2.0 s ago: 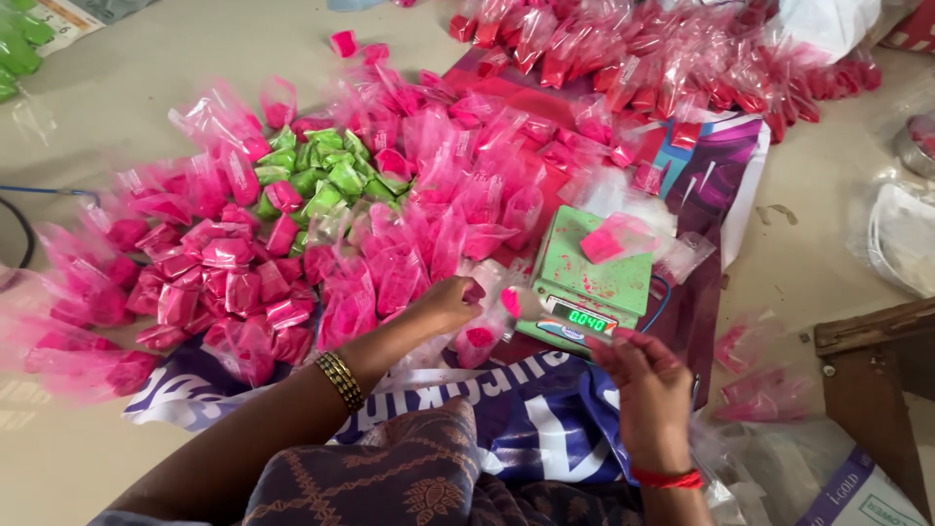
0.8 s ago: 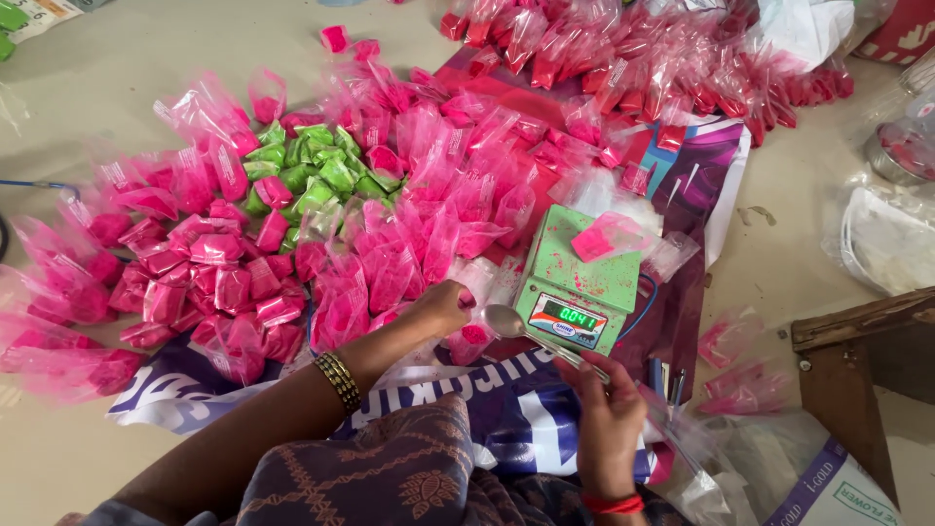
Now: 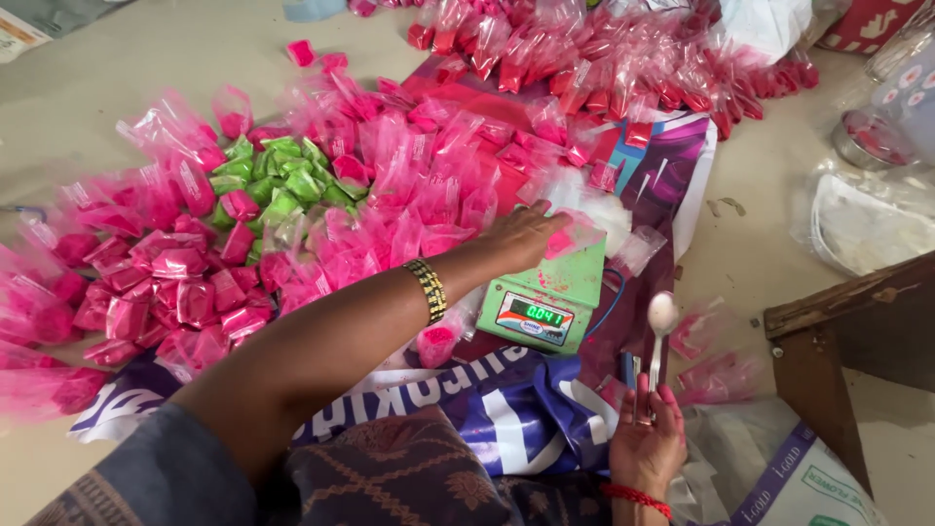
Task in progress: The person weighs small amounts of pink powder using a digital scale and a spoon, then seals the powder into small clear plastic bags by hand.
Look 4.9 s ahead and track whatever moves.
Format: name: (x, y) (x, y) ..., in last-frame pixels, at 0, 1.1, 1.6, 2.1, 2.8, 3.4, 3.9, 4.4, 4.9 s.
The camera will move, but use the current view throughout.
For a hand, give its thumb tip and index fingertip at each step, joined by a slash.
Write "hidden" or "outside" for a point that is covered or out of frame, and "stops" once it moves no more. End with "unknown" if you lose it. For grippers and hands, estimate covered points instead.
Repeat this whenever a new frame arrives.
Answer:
metal spoon: (657, 348) hidden hidden (629, 333) (428, 274) (383, 281) (350, 286) (421, 280) (431, 280)
small clear bag of pink powder: (567, 237) (498, 72) (519, 175) hidden hidden hidden hidden hidden hidden
small clear bag of pink powder: hidden hidden hidden hidden hidden (536, 165) (520, 153) (466, 272) (504, 297)
left hand: (538, 242)/(566, 211) (481, 60)/(478, 53) (510, 163)/(508, 161) (466, 306)/(480, 293) (445, 303)/(456, 304) unknown

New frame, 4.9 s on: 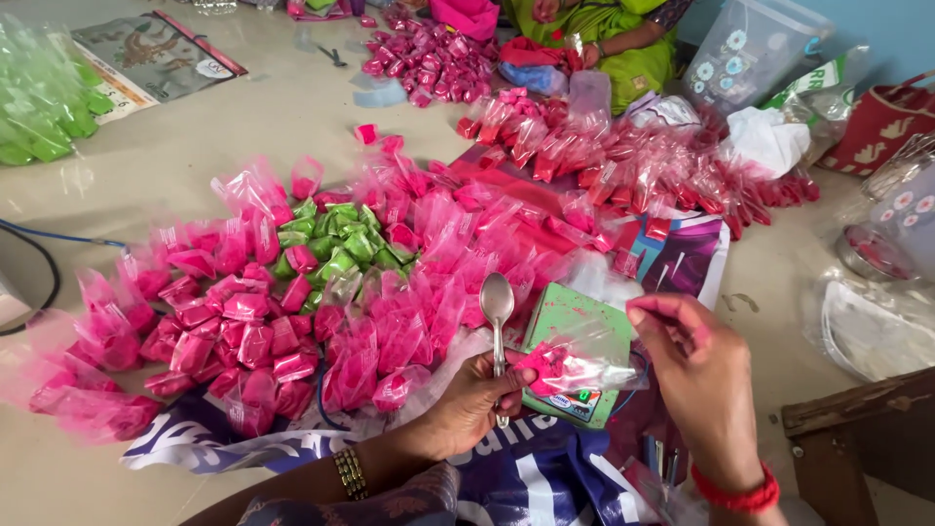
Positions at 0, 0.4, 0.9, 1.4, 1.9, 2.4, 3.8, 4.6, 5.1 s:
metal spoon: (498, 343) (486, 340) (438, 317) (402, 300) (407, 307) (415, 325) (449, 321) (506, 367) (559, 361)
small clear bag of pink powder: (567, 365) (556, 361) (520, 313) (465, 348) (463, 350) (457, 314) (588, 322) (608, 327) (608, 327)
left hand: (529, 373)/(529, 369) (520, 367)/(514, 370) (464, 337)/(466, 340) (423, 318)/(428, 319) (424, 321)/(432, 321) (435, 336)/(435, 333) (462, 341)/(469, 340) (508, 380)/(523, 383) (476, 373)/(474, 367)
right hand: (634, 318)/(632, 309) (599, 364)/(611, 341) (543, 301)/(532, 294) (481, 344)/(478, 338) (482, 354)/(481, 345) (473, 310)/(470, 299) (604, 295)/(612, 299) (506, 413)/(504, 399) (572, 403)/(567, 390)

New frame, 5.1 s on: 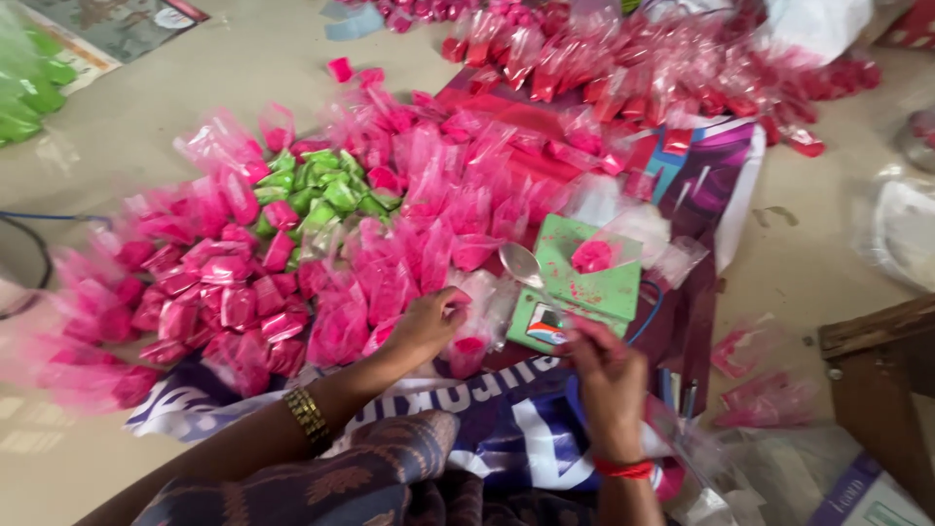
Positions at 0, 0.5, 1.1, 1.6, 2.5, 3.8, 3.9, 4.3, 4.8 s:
metal spoon: (552, 295) (513, 331) (506, 343) (500, 350) (531, 348) (719, 259) (708, 261) (664, 255) (667, 258)
left hand: (470, 313)/(470, 307) (463, 330)/(457, 322) (464, 326)/(461, 329) (457, 340)/(466, 354) (455, 337)/(460, 348) (461, 334)/(468, 341) (459, 333)/(464, 339) stops
right hand: (567, 338)/(562, 325) (546, 336)/(544, 322) (524, 344)/(522, 335) (531, 347)/(529, 337) (570, 346)/(565, 343) (781, 286)/(779, 283) (767, 280)/(764, 276) (708, 267)/(706, 259) (715, 273)/(715, 265)

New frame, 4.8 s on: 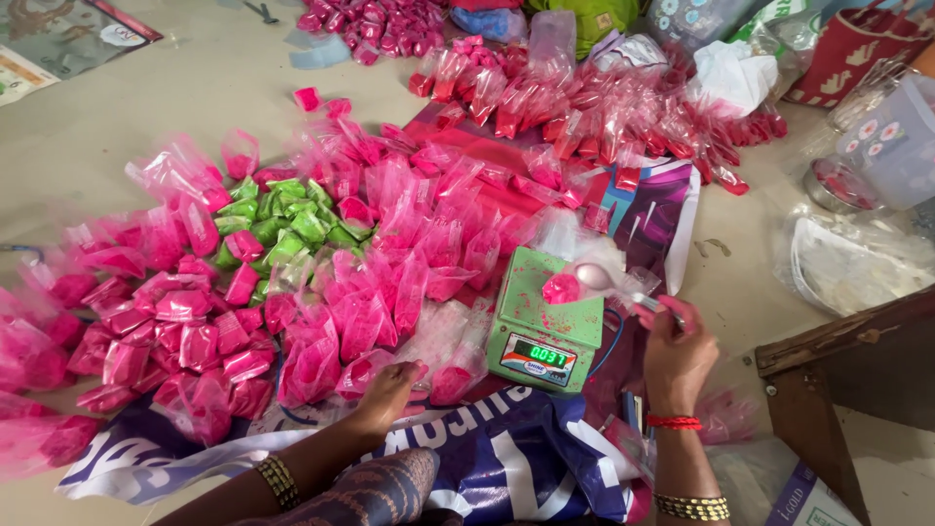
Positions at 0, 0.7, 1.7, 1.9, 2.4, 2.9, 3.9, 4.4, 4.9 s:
metal spoon: (621, 291) (650, 295) (690, 374) (688, 376) (669, 386) (655, 392) (415, 335) hidden hidden
small clear bag of pink powder: (567, 285) (567, 285) (593, 293) (591, 292) (557, 190) (512, 220) hidden hidden hidden
small clear bag of pink powder: hidden hidden hidden hidden hidden hidden hidden (451, 201) (517, 195)
left hand: (417, 363)/(423, 369) (416, 363)/(420, 369) (580, 319)/(601, 271) (590, 304)/(590, 280) (558, 165)/(561, 159) (502, 203)/(502, 200) (421, 346)/(428, 349) unknown
right hand: (663, 306)/(664, 298) (685, 320)/(684, 311) (669, 390)/(672, 376) (666, 392)/(668, 379) (651, 409)/(648, 395) (628, 410)/(628, 401) (466, 349)/(462, 332) (453, 191)/(464, 180) (534, 175)/(536, 170)

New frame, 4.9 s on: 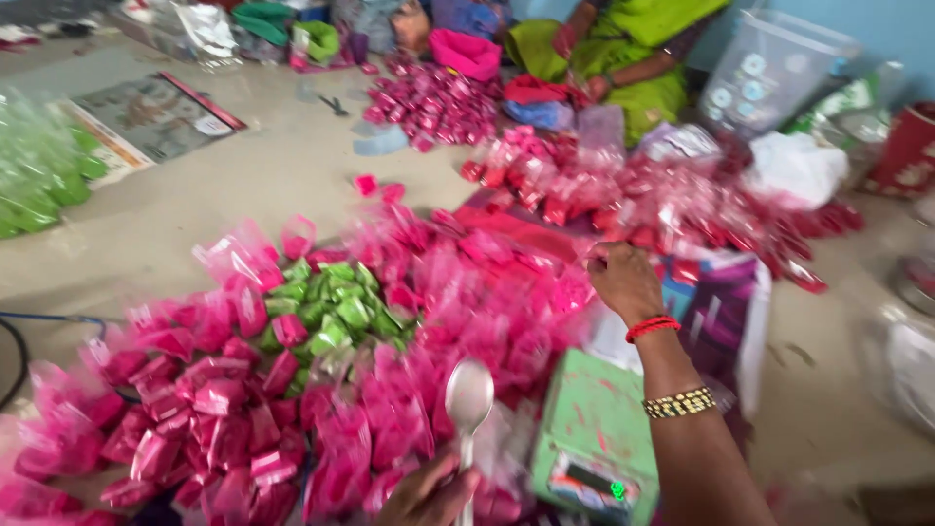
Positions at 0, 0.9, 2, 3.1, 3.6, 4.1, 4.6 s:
metal spoon: hidden (538, 466) (653, 477) (659, 365) (663, 381) (663, 392) (676, 401)
small clear bag of pink powder: (573, 285) (624, 394) (624, 394) (608, 376) (615, 384) stops
right hand: (589, 262)/(592, 256) (697, 344)/(709, 331) (697, 486)/(683, 470) (695, 370)/(685, 359) (690, 375)/(687, 365) (698, 391)/(691, 377) (729, 409)/(721, 402)

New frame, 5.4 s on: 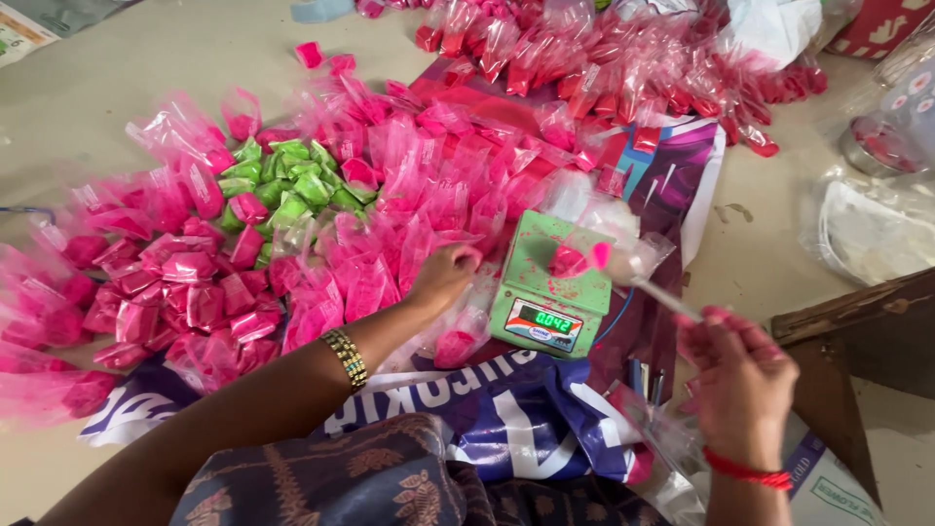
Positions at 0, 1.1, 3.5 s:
metal spoon: (654, 292) (488, 343) hidden
small clear bag of pink powder: (571, 259) (571, 259) (487, 191)
left hand: (478, 259)/(481, 259) (468, 321)/(470, 308) (463, 185)/(459, 186)
right hand: (718, 323)/(712, 317) (519, 376)/(505, 356) unknown

